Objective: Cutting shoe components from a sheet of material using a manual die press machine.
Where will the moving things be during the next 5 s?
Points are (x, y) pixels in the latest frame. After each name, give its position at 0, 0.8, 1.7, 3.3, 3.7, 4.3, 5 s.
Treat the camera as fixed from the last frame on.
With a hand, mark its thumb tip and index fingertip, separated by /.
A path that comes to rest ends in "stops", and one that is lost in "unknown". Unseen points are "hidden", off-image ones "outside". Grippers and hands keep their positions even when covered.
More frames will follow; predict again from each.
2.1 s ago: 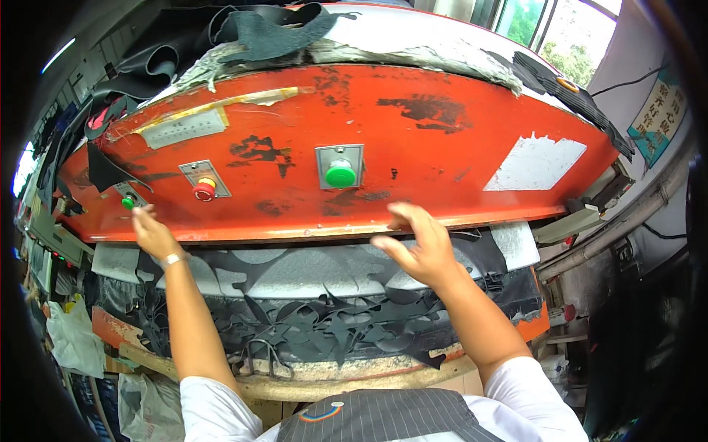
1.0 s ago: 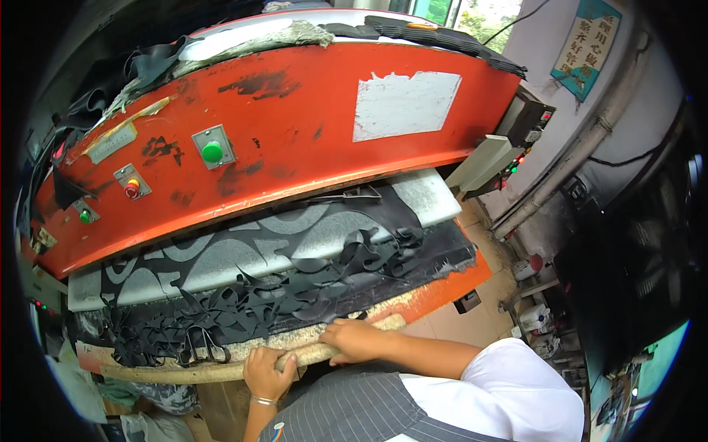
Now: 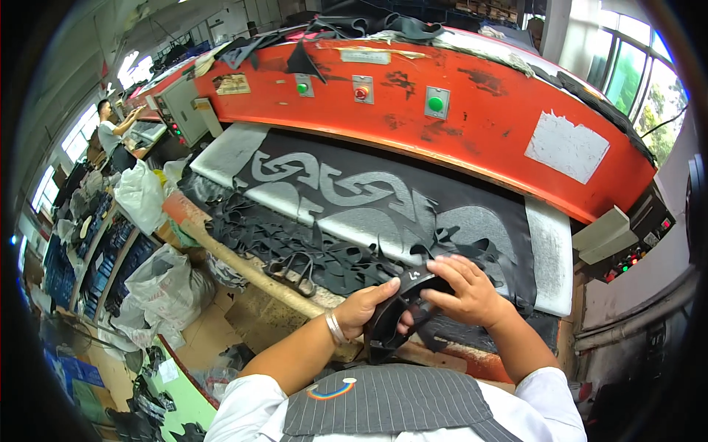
large curved steel cutting die: (400, 313) (394, 300) (472, 278) (451, 315) stops
stack of black cut shoe pieces: (407, 315) hidden (394, 291) (367, 237) (396, 230) (299, 407) outside
left hand: (390, 279)/(411, 302) (401, 350)/(400, 331) (388, 307)/(402, 318) (390, 249)/(379, 233) (413, 251)/(403, 254) (279, 418)/(290, 412) outside
right hand: (441, 297)/(425, 292) (377, 367)/(389, 329) (500, 329)/(482, 299) (429, 288)/(430, 266) (429, 215)/(423, 198) (417, 193)/(422, 174) (319, 220)/(323, 207)

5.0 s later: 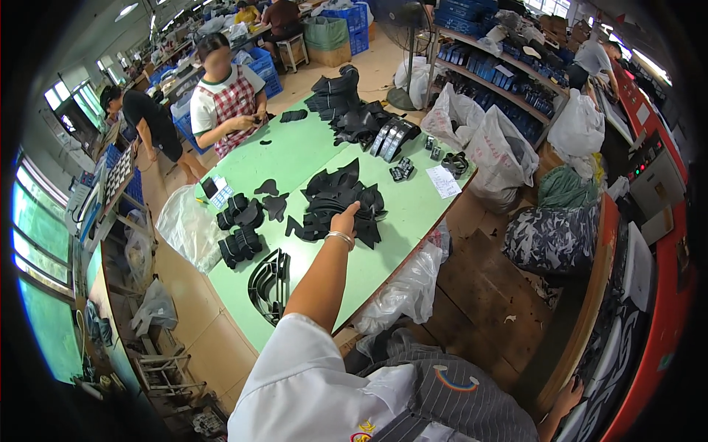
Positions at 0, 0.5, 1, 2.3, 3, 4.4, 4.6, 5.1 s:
small oval steel cutting die: hidden hidden (627, 281) (630, 300) (637, 298) hidden (626, 362) (618, 313)
left hand: (355, 205)/(353, 211) (381, 332)/(378, 329) (488, 261)/(486, 261) (625, 299)/(621, 303) (623, 308)/(632, 308) (615, 284)/(616, 283) (620, 294)/(628, 291) (616, 302)/(627, 299)
right hand: (575, 379)/(581, 380) (559, 383)/(568, 384) (571, 356)/(577, 354) (618, 307)/(626, 309) (623, 305)/(631, 301) unknown

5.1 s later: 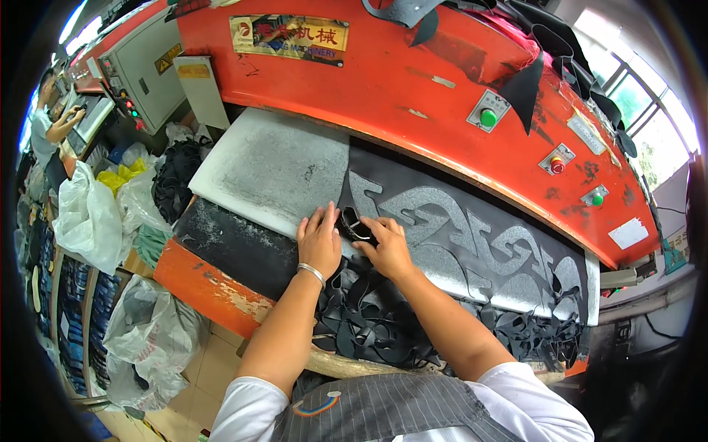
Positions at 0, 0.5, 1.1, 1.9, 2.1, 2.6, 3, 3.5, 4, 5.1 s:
small oval steel cutting die: (354, 225) (365, 195) (375, 183) (389, 168) (361, 148) (376, 163) (486, 215) (450, 204) (447, 203) hidden
sliding press table with white board and wooden handle: (404, 271) (404, 271) (404, 271) (447, 245) (471, 241) (486, 239) stops
left hand: (335, 232)/(330, 204) (342, 190)/(337, 177) (495, 146)/(487, 149) (384, 282)/(375, 284) (359, 257)/(352, 262) (358, 217)/(358, 199) (402, 211)/(403, 204) (441, 207)/(439, 194) (438, 204)/(437, 192) (479, 121)/(490, 104)
right hand: (358, 245)/(365, 220) (438, 224)/(464, 186) (607, 185)/(616, 195) (404, 180)/(408, 160) (346, 166)/(360, 155) (375, 162)/(382, 160) (484, 225)/(493, 209) (461, 220)/(465, 200) (461, 217)/(464, 194) (464, 330)/(460, 311)

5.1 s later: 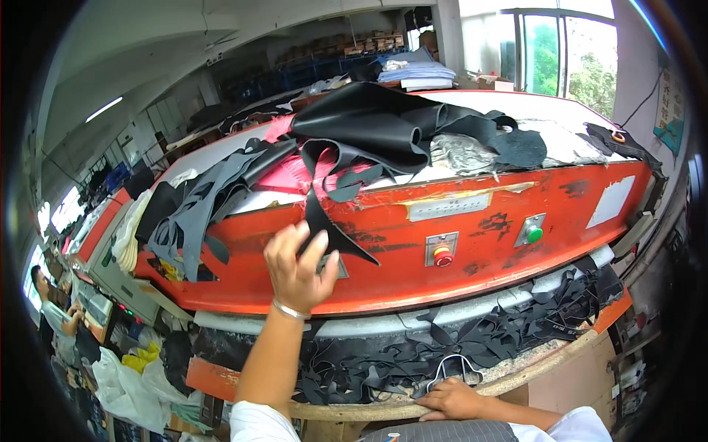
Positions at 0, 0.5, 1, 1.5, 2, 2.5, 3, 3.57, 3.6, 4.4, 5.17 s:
small oval steel cutting die: hidden (387, 295) (389, 290) (383, 279) (374, 276) (400, 271) (587, 249) (588, 253) (587, 252) (568, 254) hidden
black scrap with pointed triangular end: (327, 229) (223, 113) hidden hidden hidden hidden hidden hidden hidden hidden hidden
black material sheet with cutouts: (426, 326) (426, 326) (426, 326) (426, 326) (426, 326) (426, 326) (426, 326) (533, 260) (530, 260) (474, 276) (449, 286)
sliding press table with white board and wooden handle: (426, 354) (433, 340) (447, 328) stops
left hand: (331, 251)/(322, 235) (215, 105)/(214, 88) (373, 345)/(362, 321) (384, 369)/(365, 352) (384, 362)/(365, 347) (388, 358)/(371, 346) (473, 295)/(470, 287) (554, 263)/(548, 260) (554, 263)/(548, 260) (554, 246)/(548, 240) (241, 240)/(225, 248)
right hand: (423, 421)/(419, 403) (421, 415)/(411, 400) (390, 321)/(394, 289) (381, 298)/(380, 291) (370, 293)/(372, 284) (406, 280)/(407, 270) (584, 256)/(588, 246) (583, 262)/(590, 247) (584, 260)/(589, 247) (569, 266)/(572, 249) (539, 244)/(545, 228)

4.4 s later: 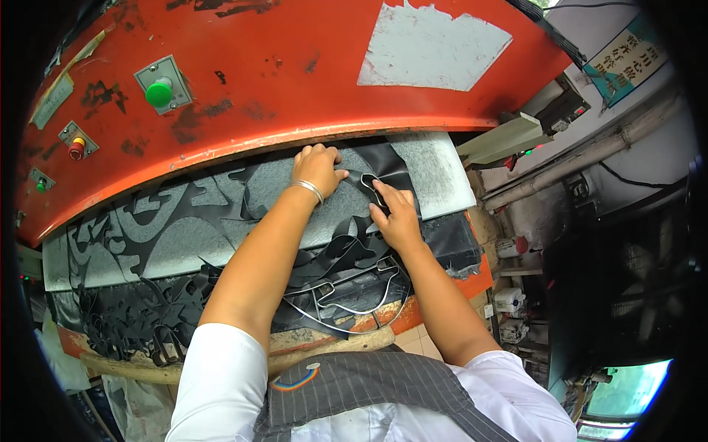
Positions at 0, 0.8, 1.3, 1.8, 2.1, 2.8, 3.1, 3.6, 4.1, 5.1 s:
small oval steel cutting die: (373, 188) hidden hidden (372, 201) (360, 202) hidden hidden hidden hidden (402, 204)
sliding press table with white board and wooden handle: (265, 260) (265, 260) (240, 254) (243, 259) (266, 278) stops
right hand: (372, 208)/(376, 182) (134, 227)/(149, 190) (296, 369)/(298, 352) (307, 353)/(310, 337) (354, 209)/(371, 199) (308, 214)/(328, 201) (319, 193)/(328, 182) (367, 196)/(374, 193) (427, 189)/(439, 185) (401, 215)/(407, 189)

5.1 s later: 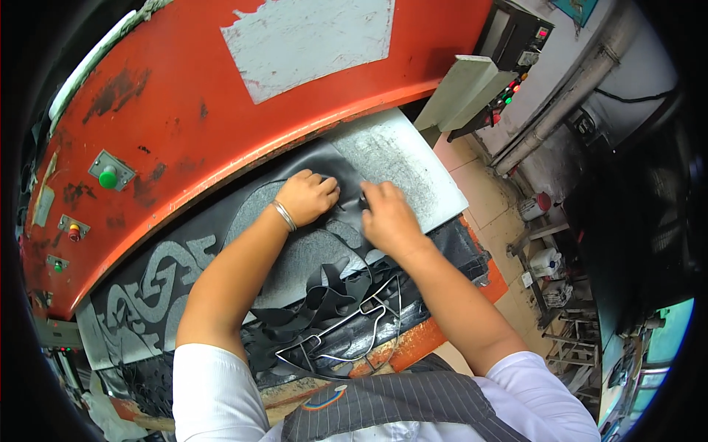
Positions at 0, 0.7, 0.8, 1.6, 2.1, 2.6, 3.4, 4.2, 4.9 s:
small oval steel cutting die: (364, 201) (361, 215) (362, 213) (343, 212) hidden hidden (338, 200) (366, 210) hidden
black material sheet with cutouts: (238, 254) (253, 252) (255, 252) (232, 277) stops
sliding press table with white board and wooden handle: (282, 293) (282, 293) (282, 293) (282, 293) (282, 293) (249, 320) (274, 307) stops
left hand: (327, 201)/(334, 191) (316, 188)/(331, 173) (320, 180)/(328, 156) (111, 334)/(109, 323) (85, 372)/(77, 371) (280, 407)/(273, 403) (347, 275)/(342, 246) (348, 277)/(343, 247) (123, 313)/(109, 307)
right hand: (368, 213)/(366, 184) (368, 245)/(361, 210) (369, 245)/(362, 210) (338, 241)/(348, 177) (181, 381)/(178, 361) (294, 400)/(292, 394) (336, 217)/(345, 197) (366, 243)/(364, 200) (268, 280)/(275, 220)

